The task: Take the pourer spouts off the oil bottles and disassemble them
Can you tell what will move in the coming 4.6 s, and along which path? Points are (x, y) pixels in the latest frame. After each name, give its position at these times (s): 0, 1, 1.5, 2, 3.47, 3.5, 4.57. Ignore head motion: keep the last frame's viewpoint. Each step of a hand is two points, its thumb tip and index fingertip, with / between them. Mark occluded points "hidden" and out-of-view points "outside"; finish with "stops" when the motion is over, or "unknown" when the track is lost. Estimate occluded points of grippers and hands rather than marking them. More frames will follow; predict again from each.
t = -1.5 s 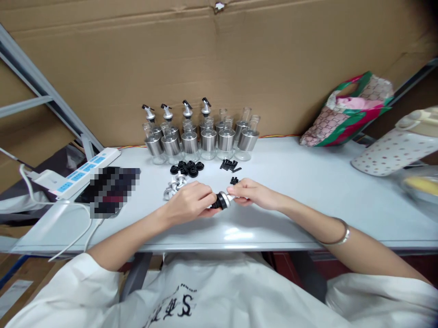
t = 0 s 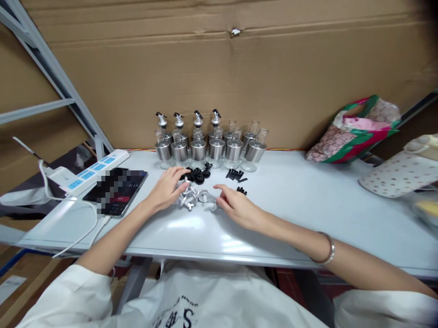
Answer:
glass oil bottle with steel sleeve: (166, 138) (166, 138) (166, 138) (166, 138) hidden hidden (154, 150)
silver pourer spout with black stopper: (162, 120) (162, 120) (162, 120) (162, 120) (152, 122) (152, 122) (148, 120)
black spout lever: (159, 114) (159, 114) (159, 114) (159, 114) (150, 118) (150, 118) (146, 113)
left hand: (187, 182)/(191, 174) (198, 206)/(201, 200) (200, 208)/(203, 194) (199, 203)/(202, 184) unknown
right hand: (216, 199)/(212, 189) (217, 199)/(215, 193) (215, 205)/(207, 188) (216, 201)/(211, 185) (225, 191)/(219, 182) (225, 191)/(219, 182) (226, 195)/(218, 189)

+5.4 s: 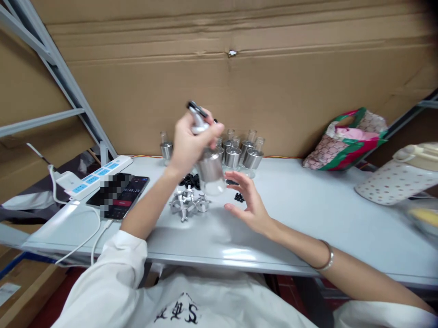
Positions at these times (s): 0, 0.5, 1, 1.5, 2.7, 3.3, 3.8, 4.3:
glass oil bottle with steel sleeve: (211, 168) (237, 229) (236, 237) (233, 207) (238, 214) (231, 215) (239, 203) (234, 189)
silver pourer spout with black stopper: (199, 122) (248, 179) (252, 201) (234, 163) (230, 165) (234, 158) (236, 163) (227, 153)
black spout lever: (196, 108) (252, 166) (256, 192) (234, 151) (234, 153) (229, 147) (242, 156) (236, 144)
left hand: (216, 123)/(208, 123) (271, 212)/(253, 197) (272, 247)/(252, 220) (258, 174)/(242, 173) (246, 170)/(228, 176) (268, 158)/(245, 165) (253, 171)/(242, 163) (241, 159)/(227, 163)
right hand: (224, 203)/(231, 175) (244, 256)/(217, 236) unknown

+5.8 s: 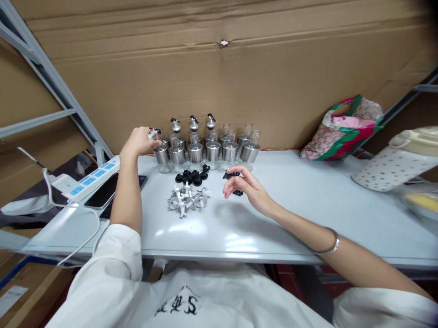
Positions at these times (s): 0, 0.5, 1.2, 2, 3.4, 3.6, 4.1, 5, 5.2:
silver pourer spout with black stopper: (153, 135) (145, 127) (227, 189) (216, 201) (221, 214) (222, 216) (221, 217) (218, 212) (220, 218)
black spout lever: (156, 130) (147, 120) (232, 191) (223, 201) (225, 216) (226, 218) (225, 220) (224, 215) (228, 220)
left hand: (160, 144)/(155, 143) (163, 136)/(155, 137) (220, 190)/(219, 196) (224, 210)/(214, 195) (226, 235)/(218, 211) (228, 236)/(218, 213) (229, 233)/(216, 215) (228, 236)/(217, 209) (231, 241)/(224, 214)
right hand: (235, 177)/(229, 175) (235, 178)/(229, 176) (233, 184)/(227, 179) (224, 213)/(218, 198) (225, 229)/(231, 219) (225, 230)/(233, 222) (223, 229)/(236, 226) (225, 230)/(227, 215) (224, 235)/(234, 222)

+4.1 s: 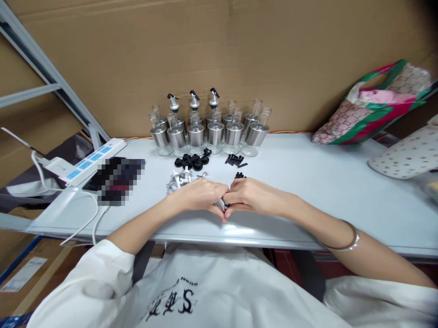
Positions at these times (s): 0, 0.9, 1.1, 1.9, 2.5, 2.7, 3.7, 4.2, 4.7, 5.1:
silver pourer spout with black stopper: (222, 203) (218, 198) (221, 204) (218, 202) (220, 212) (219, 212) (222, 216) (222, 207) (212, 185) (205, 176)
black spout lever: (226, 206) (225, 201) (228, 206) (225, 205) (225, 217) (224, 218) (227, 223) (230, 212) (257, 155) (242, 160)
small black spout cap: hidden hidden hidden hidden hidden hidden hidden (227, 214) (220, 190) hidden
left hand: (229, 219)/(216, 201) (228, 222)/(217, 195) (231, 226)/(224, 200) (228, 219)/(214, 195) (229, 236)/(213, 206) (229, 237)/(213, 206) (235, 238)/(222, 212) (238, 232)/(222, 208) (232, 195)/(216, 189) (215, 169)/(211, 179)
right hand: (223, 215)/(237, 212) (225, 217)/(228, 201) (224, 222)/(235, 209) (220, 221)/(227, 205) (220, 233)/(230, 217) (221, 232)/(230, 218) (223, 239)/(243, 227) (224, 225)/(241, 222) (247, 158)/(254, 160) (242, 161)/(240, 160)

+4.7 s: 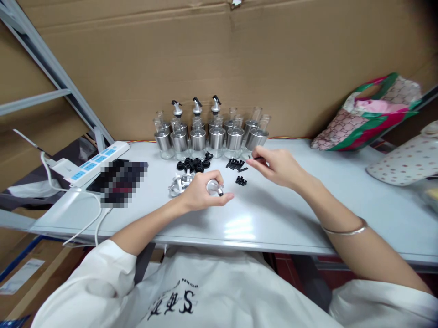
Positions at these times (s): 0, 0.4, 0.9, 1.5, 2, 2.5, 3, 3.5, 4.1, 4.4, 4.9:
silver pourer spout with black stopper: (214, 188) (206, 179) (201, 173) (201, 171) (201, 170) (201, 170) (202, 170) (201, 171) (202, 171) (204, 173) (221, 184)
black spout lever: (257, 159) (243, 164) (243, 169) (244, 168) (243, 167) (242, 167) hidden hidden hidden hidden hidden
small black spout cap: (221, 193) hidden hidden hidden hidden hidden hidden hidden hidden hidden (228, 178)
left hand: (233, 198)/(218, 191) (217, 173)/(213, 182) (208, 158)/(207, 175) (207, 156)/(207, 174) (207, 155)/(206, 173) (204, 152)/(206, 171) (207, 154)/(207, 171) (207, 154)/(206, 171) (209, 155)/(207, 171) (210, 155)/(210, 171) (225, 171)/(222, 190)
right hand: (247, 162)/(255, 165) (242, 166)/(240, 164) (250, 170)/(245, 169) (245, 171)/(241, 169) (246, 170)/(239, 169) (245, 168)/(238, 166) (244, 164)/(228, 159) (243, 167)/(229, 166) (247, 170)/(235, 167) (246, 165)/(235, 163) (229, 185)/(222, 176)

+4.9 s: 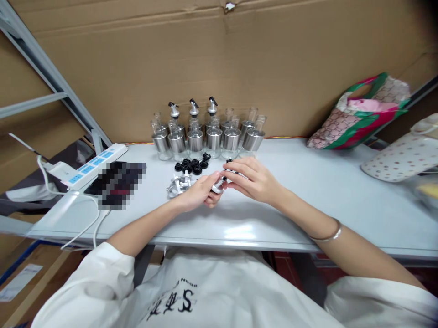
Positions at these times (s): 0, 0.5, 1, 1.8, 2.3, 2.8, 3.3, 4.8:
silver pourer spout with black stopper: (218, 184) (223, 181) (225, 183) (219, 180) (218, 176) (219, 188) (215, 185) (207, 168)
small black spout cap: (225, 178) (231, 174) (232, 175) (233, 176) (233, 180) (233, 191) (235, 184) (239, 178)
left hand: (222, 171)/(220, 190) (226, 174)/(226, 185) (229, 190)/(222, 188) (231, 193)/(219, 177) (220, 175)/(216, 179) (222, 171)/(215, 200) (220, 167)/(203, 194) (205, 155)/(199, 180)
right hand: (227, 185)/(219, 177) (235, 177)/(231, 179) (233, 179)/(233, 180) (232, 178)/(235, 182) (232, 180)/(235, 187) (233, 194)/(233, 195) (240, 186)/(233, 189) (249, 182)/(237, 178)

